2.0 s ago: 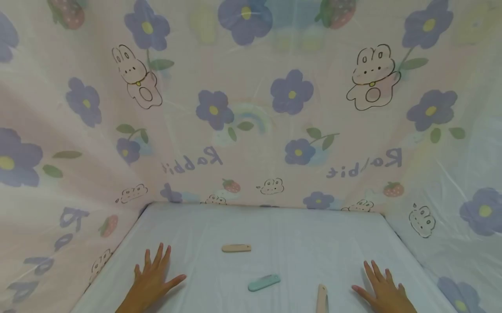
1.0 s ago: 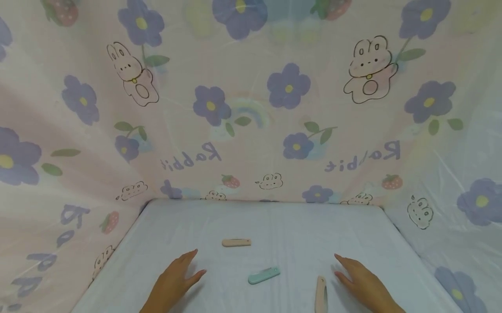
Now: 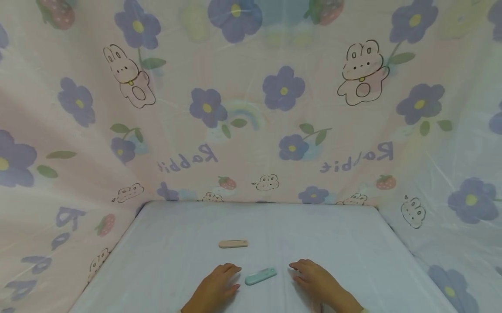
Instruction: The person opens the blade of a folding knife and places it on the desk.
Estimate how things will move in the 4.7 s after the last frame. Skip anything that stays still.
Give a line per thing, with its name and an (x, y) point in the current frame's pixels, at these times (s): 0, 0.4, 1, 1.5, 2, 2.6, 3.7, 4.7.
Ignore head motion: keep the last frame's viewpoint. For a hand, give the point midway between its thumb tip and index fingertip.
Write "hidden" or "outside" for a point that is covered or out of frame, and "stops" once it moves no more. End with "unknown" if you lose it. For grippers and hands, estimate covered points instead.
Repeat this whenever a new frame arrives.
mint green folding knife: (261, 276) (261, 276) (263, 277) (262, 279) (261, 276) (260, 260) (262, 262) (263, 264)
left hand: (242, 282) (251, 281) (257, 282) (258, 286) (258, 282) (262, 266) (264, 268) (264, 271)
right hand: (294, 276) (280, 276) (276, 278) (273, 279) (270, 273) (269, 263) (268, 270) (271, 271)

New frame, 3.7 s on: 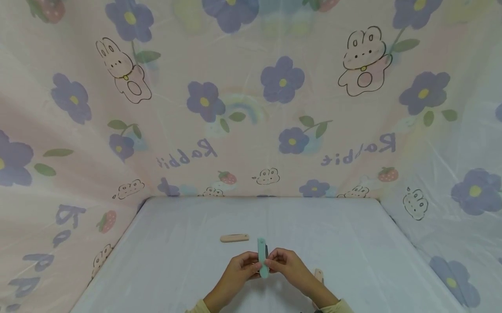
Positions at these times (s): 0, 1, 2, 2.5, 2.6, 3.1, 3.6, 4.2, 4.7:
mint green folding knife: (263, 256) (263, 259) (263, 258) (263, 257) (263, 257) (263, 257) (262, 259) (261, 263) (260, 267)
left hand: (264, 263) (264, 265) (265, 262) (265, 262) (265, 262) (264, 264) (263, 266) (260, 268) (256, 269)
right hand: (268, 264) (272, 265) (271, 263) (274, 264) (275, 264) (277, 265) (280, 268) (284, 271) (287, 275)

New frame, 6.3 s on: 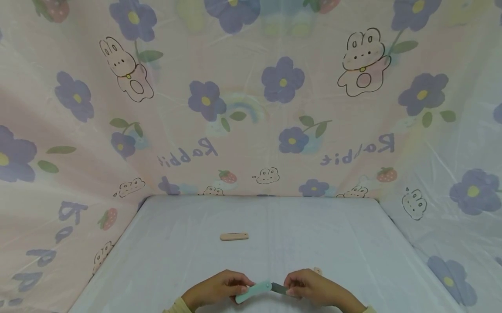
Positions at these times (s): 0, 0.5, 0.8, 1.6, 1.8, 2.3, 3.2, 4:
mint green folding knife: (258, 290) (259, 300) (260, 308) (265, 280) (266, 269) (271, 254) (283, 229) (273, 218)
left hand: (251, 291) (252, 302) (252, 308) (253, 278) (253, 268) (258, 252) (271, 227) (262, 218)
right hand: (290, 296) (291, 306) outside (292, 286) (294, 276) (300, 260) (311, 230) (297, 221)

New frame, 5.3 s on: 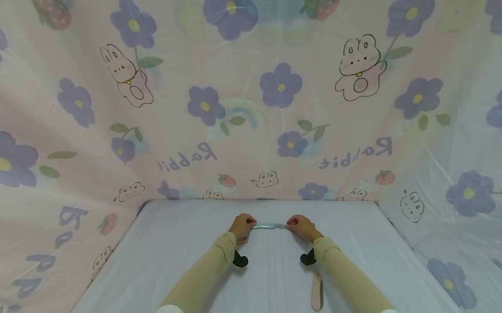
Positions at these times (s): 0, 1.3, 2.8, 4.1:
pale pink folding knife: (231, 239) (231, 239) (244, 240) (261, 240)
left hand: (258, 225) (234, 232) (240, 242) (260, 242)
right hand: (290, 227) (283, 233) (254, 241) (267, 243)

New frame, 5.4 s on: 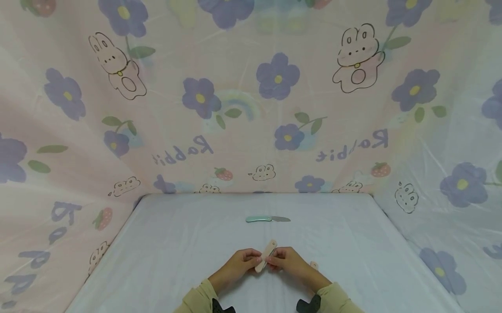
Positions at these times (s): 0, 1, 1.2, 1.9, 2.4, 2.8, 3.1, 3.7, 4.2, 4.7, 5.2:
left hand: (265, 259) (261, 256) (261, 256) (259, 256) (258, 256) (259, 257) (259, 257) (256, 257) (255, 259) (254, 262) (255, 265)
right hand: (270, 263) (269, 262) (269, 262) (272, 260) (277, 259) (279, 259) (282, 259) (285, 259) (288, 261) (288, 263) (290, 267)

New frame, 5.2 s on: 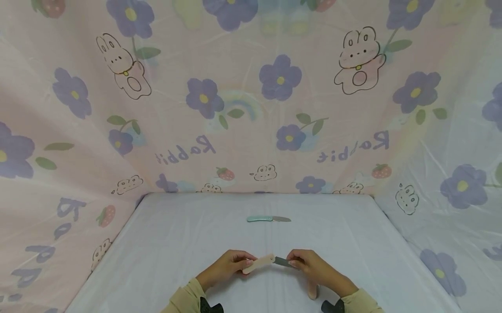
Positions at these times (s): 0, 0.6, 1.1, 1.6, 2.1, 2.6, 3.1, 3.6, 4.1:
pale pink folding knife: (263, 262) (263, 269) (264, 266) (262, 253) (265, 243) (268, 234) (268, 230) (267, 227) (267, 226)
left hand: (256, 264) (256, 270) (254, 265) (248, 250) (250, 241) (253, 234) (255, 230) stops
right hand: (291, 266) (292, 271) (289, 268) (289, 256) (296, 246) (297, 236) (297, 233) (294, 229) (294, 230)

